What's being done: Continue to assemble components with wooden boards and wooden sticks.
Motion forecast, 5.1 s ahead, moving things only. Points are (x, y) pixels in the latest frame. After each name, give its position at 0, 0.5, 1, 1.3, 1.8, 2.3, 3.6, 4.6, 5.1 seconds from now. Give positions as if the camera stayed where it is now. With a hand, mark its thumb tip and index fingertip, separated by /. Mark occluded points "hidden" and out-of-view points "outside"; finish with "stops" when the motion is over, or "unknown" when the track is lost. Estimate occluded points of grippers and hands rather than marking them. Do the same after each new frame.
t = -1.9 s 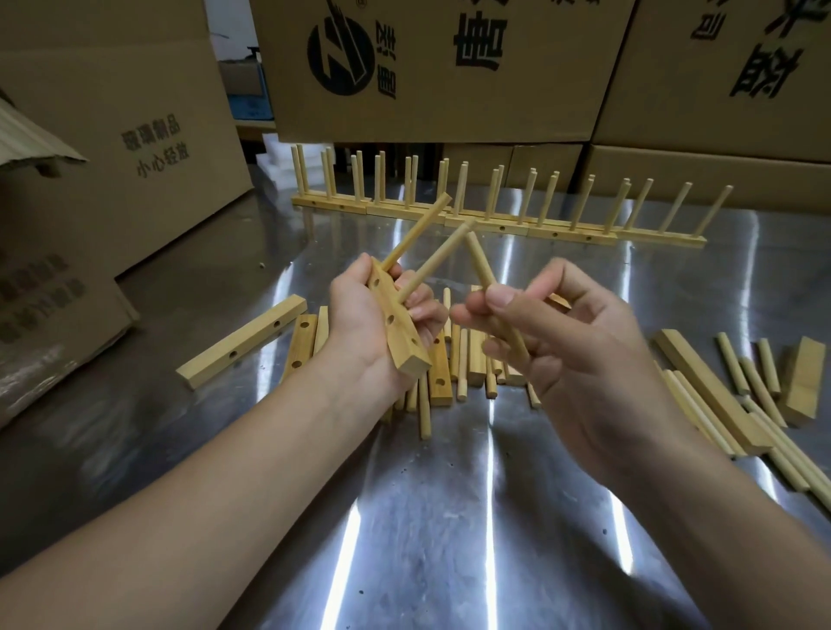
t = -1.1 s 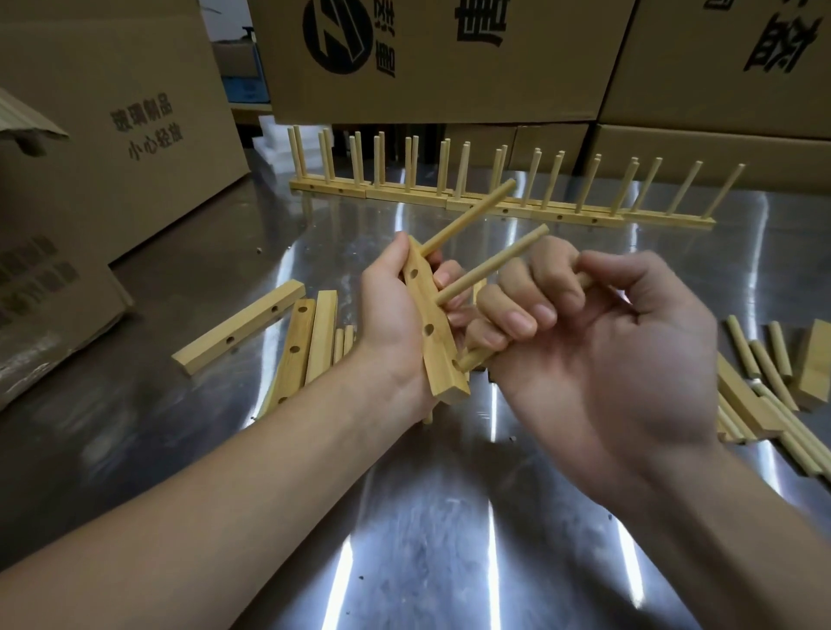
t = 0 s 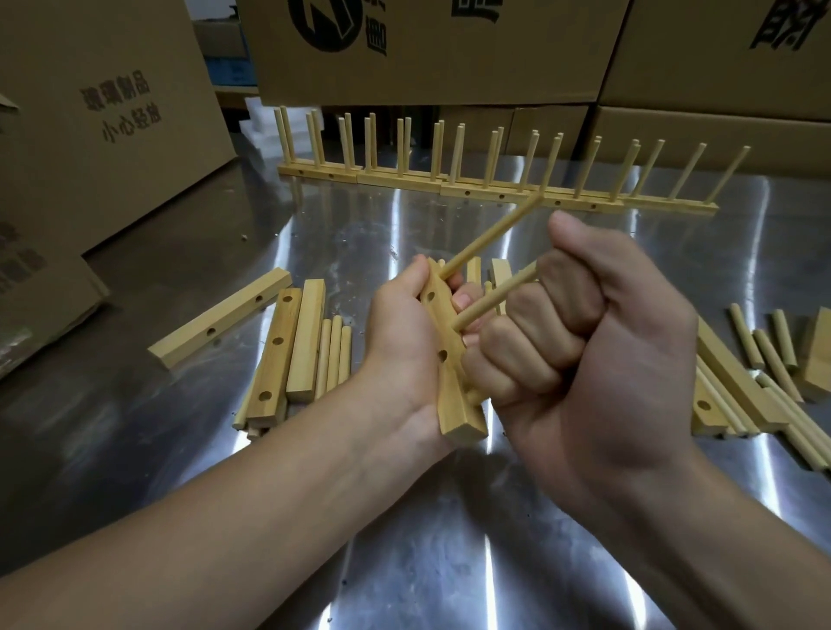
wooden board with two pegs fitted: (449, 353) (433, 331) (444, 335) (438, 338) (433, 319) (386, 277) (434, 288) (455, 285) (463, 289)
round wooden stick: (526, 364) (532, 365) (542, 365) (532, 369) (527, 363) (470, 335) (500, 376) (514, 384) (525, 388)
left hand: (429, 254)/(462, 287) (379, 217)/(425, 261) (411, 234)/(450, 271) (404, 228)/(446, 266) (407, 208)/(448, 258) (375, 170)/(410, 213) (436, 188)/(491, 210) (472, 200)/(536, 206) (478, 206)/(536, 212)
right hand: (557, 215)/(628, 336) (566, 242)/(627, 340) (568, 229)/(625, 343) (558, 254)/(612, 351) (543, 257)/(590, 348) (443, 328)/(461, 317) (470, 386)/(465, 395) (468, 382)/(478, 414) (483, 388)/(467, 413)

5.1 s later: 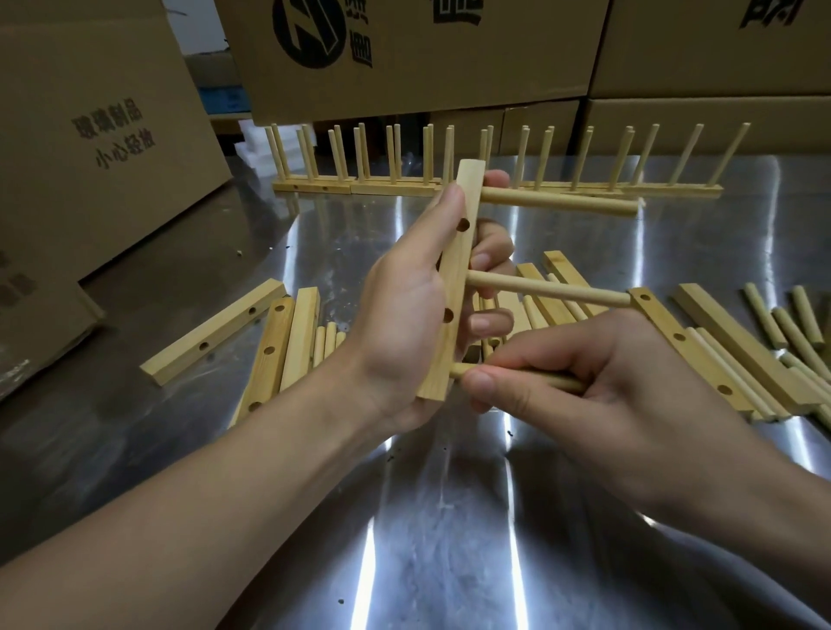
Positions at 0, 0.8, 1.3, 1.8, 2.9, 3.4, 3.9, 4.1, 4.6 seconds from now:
wooden board with two pegs fitted: (453, 281) (445, 267) (450, 282) (419, 267) (447, 274) (448, 275) (477, 254) (504, 251) (655, 197)
round wooden stick: (522, 378) (518, 359) (528, 376) (513, 343) (540, 378) (539, 375) (588, 294) (619, 241) (736, 123)
left hand: (460, 192)/(523, 195) (448, 179)/(513, 177) (448, 196)/(508, 198) (404, 173)/(456, 167) (440, 184)/(488, 220) (432, 186)/(495, 222) (470, 187)/(493, 221) (493, 205)/(484, 201) (490, 249)/(480, 208)
right hand: (476, 381)/(462, 410) (470, 366)/(459, 384) (481, 390)/(469, 412) (497, 366)/(508, 335) (481, 375)/(478, 404) (481, 375)/(485, 410) (551, 299)/(548, 309) (566, 270)/(549, 262) (721, 187)/(697, 180)

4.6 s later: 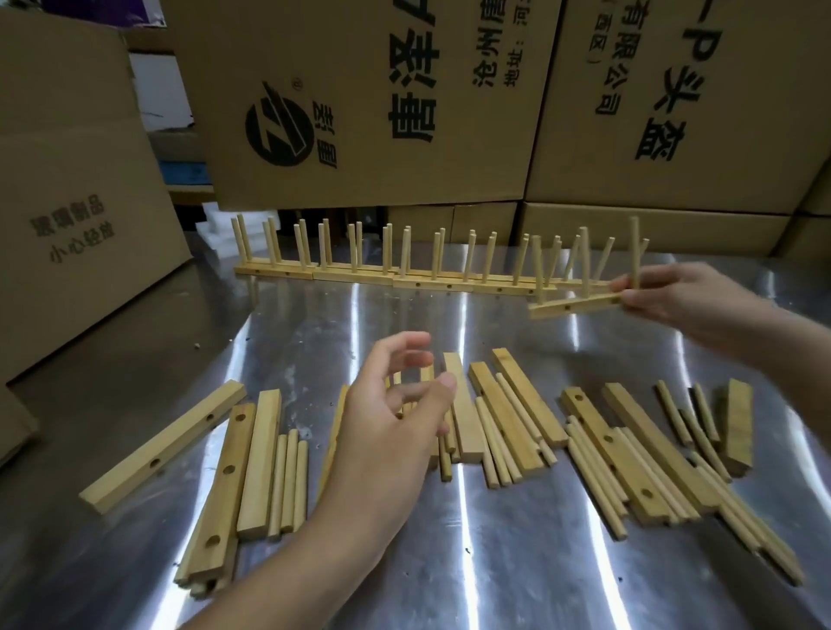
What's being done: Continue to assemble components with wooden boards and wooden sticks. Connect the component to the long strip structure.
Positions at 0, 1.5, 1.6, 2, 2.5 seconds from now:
wooden board with two pegs fitted: (580, 305) hidden (600, 293) stops

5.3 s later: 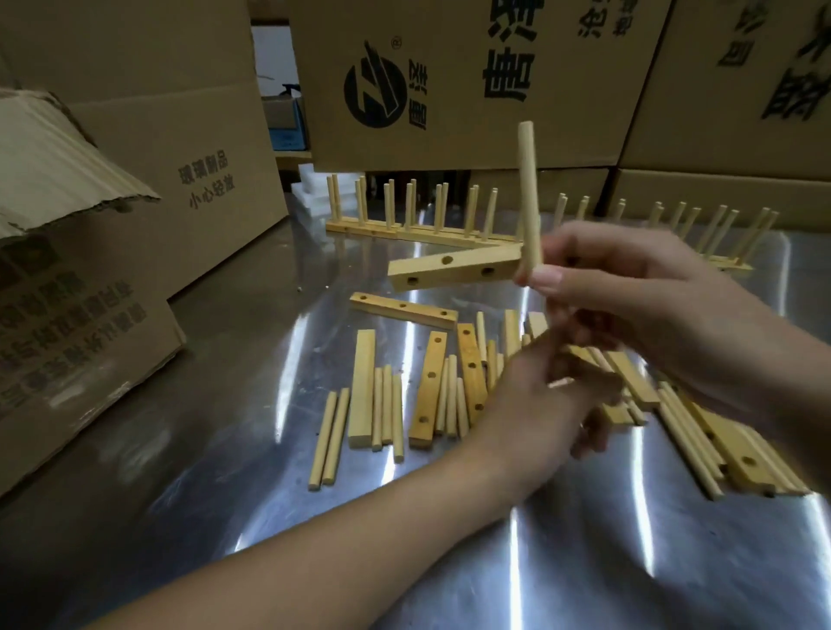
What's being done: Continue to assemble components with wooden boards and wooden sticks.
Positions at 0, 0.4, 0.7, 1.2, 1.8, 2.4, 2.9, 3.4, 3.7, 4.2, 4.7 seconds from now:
pale wooden board with holes: hidden (518, 290) (513, 328) (539, 349) (552, 372) (594, 437) (585, 437) (585, 439) (592, 449) (566, 349) (589, 345)
round wooden stick: hidden (606, 265) (610, 277) (588, 328) (685, 330) (735, 324) (682, 327) (683, 327) (686, 342) (639, 305) (667, 315)

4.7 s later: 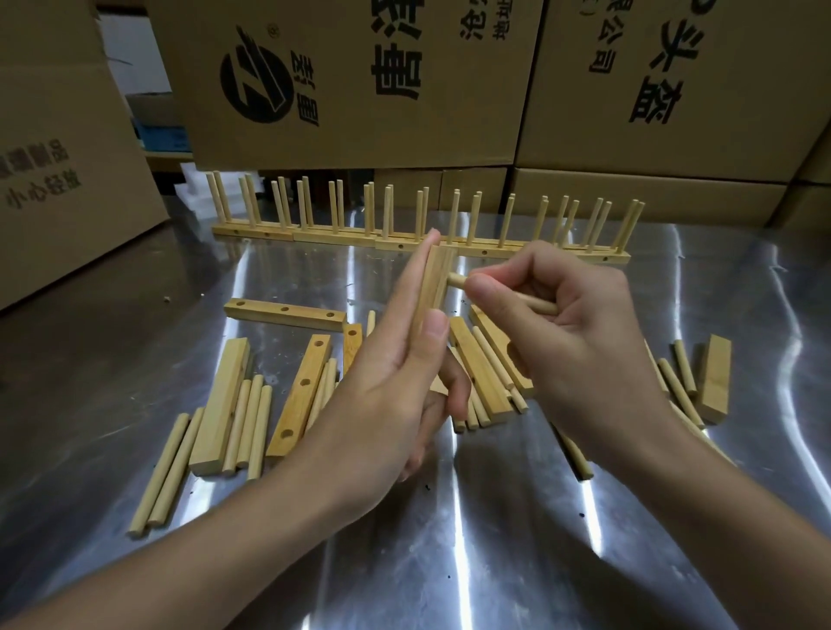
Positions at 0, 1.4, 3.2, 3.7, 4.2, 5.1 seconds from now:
pale wooden board with holes: (426, 331) (420, 339) hidden (406, 416) (374, 352) (400, 373)
round wooden stick: (509, 295) (482, 309) hidden hidden (401, 249) (444, 264)
round wooden stick: (160, 473) (160, 473) hidden (291, 273) (425, 295) (440, 315)
left hand: (446, 306)/(435, 216) (432, 317)/(459, 276) unknown
right hand: (477, 284)/(479, 302) (465, 314)/(465, 309) unknown

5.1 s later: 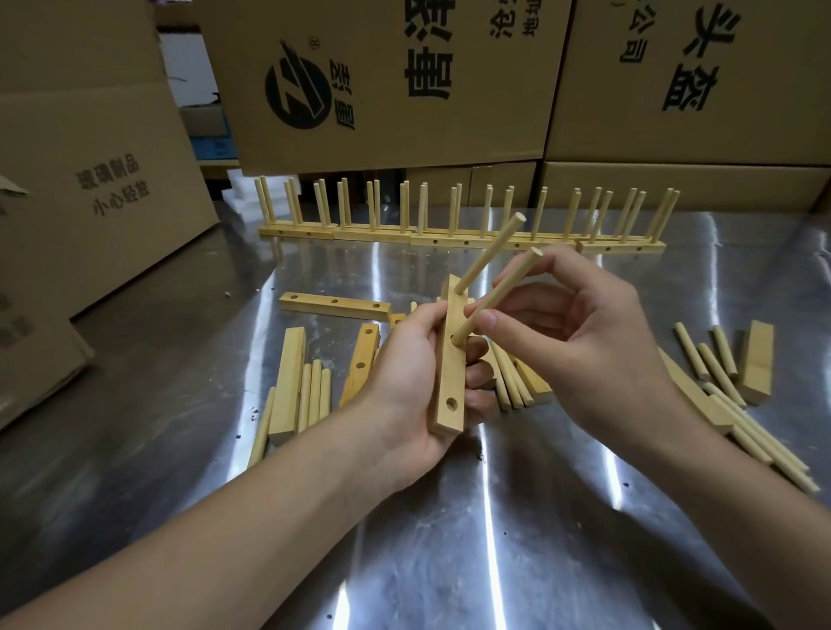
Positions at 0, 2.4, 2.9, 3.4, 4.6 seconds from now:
pale wooden board with holes: (451, 355) hidden hidden (417, 325) (427, 348)
round wooden stick: (491, 253) hidden hidden (450, 236) (476, 269)
round wooden stick: (497, 296) hidden hidden (456, 278) (483, 313)
round wooden stick: (262, 426) (262, 426) (366, 374) (459, 328) (491, 380)

